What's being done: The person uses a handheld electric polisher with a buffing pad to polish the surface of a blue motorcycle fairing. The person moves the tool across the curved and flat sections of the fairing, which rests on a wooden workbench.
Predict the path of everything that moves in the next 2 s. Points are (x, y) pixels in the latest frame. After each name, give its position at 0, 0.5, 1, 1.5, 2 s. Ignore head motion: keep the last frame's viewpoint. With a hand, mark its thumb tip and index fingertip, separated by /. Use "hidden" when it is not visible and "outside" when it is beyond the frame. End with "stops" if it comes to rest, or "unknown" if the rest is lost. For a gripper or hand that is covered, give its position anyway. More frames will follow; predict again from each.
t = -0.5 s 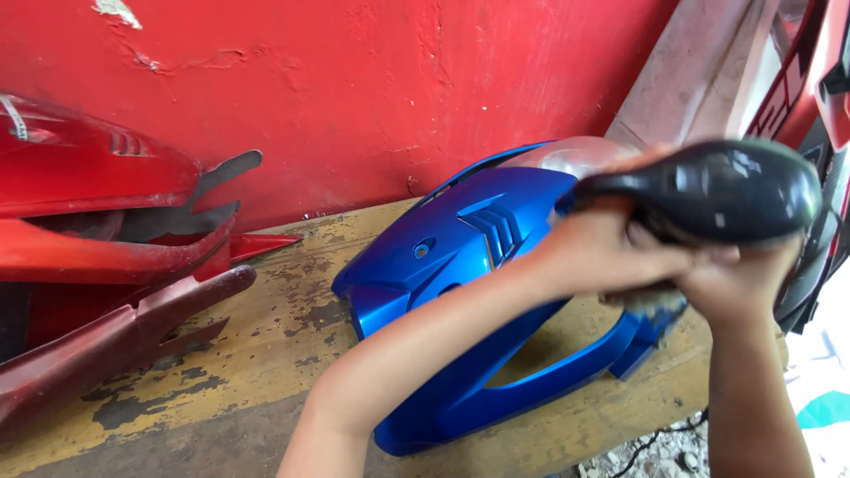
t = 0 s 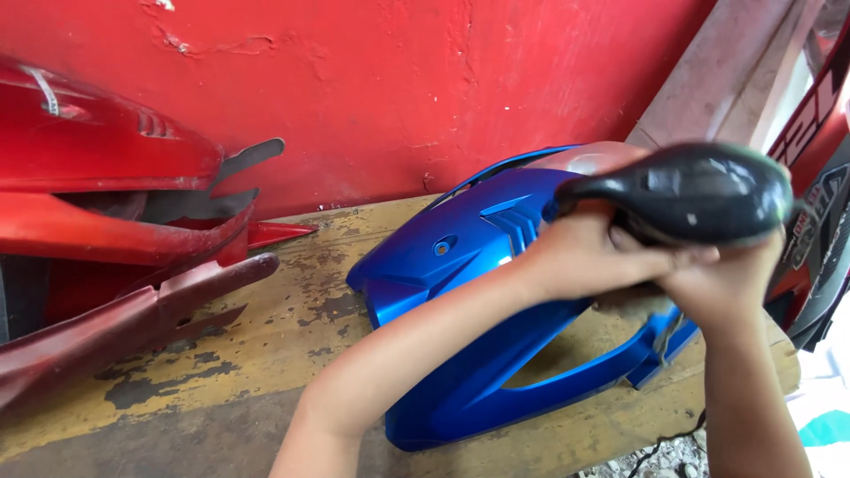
black handheld electric polisher: (693, 200) (645, 213) (618, 216) (577, 222) (549, 225)
left hand: (695, 264)/(676, 180) (647, 276)/(630, 195) (617, 278)/(601, 201) (582, 281)/(566, 205) (548, 281)/(532, 198)
right hand: (624, 234)/(673, 191) (593, 243)/(633, 205) (566, 245)/(613, 197) (540, 246)/(579, 202) (517, 255)/(550, 206)

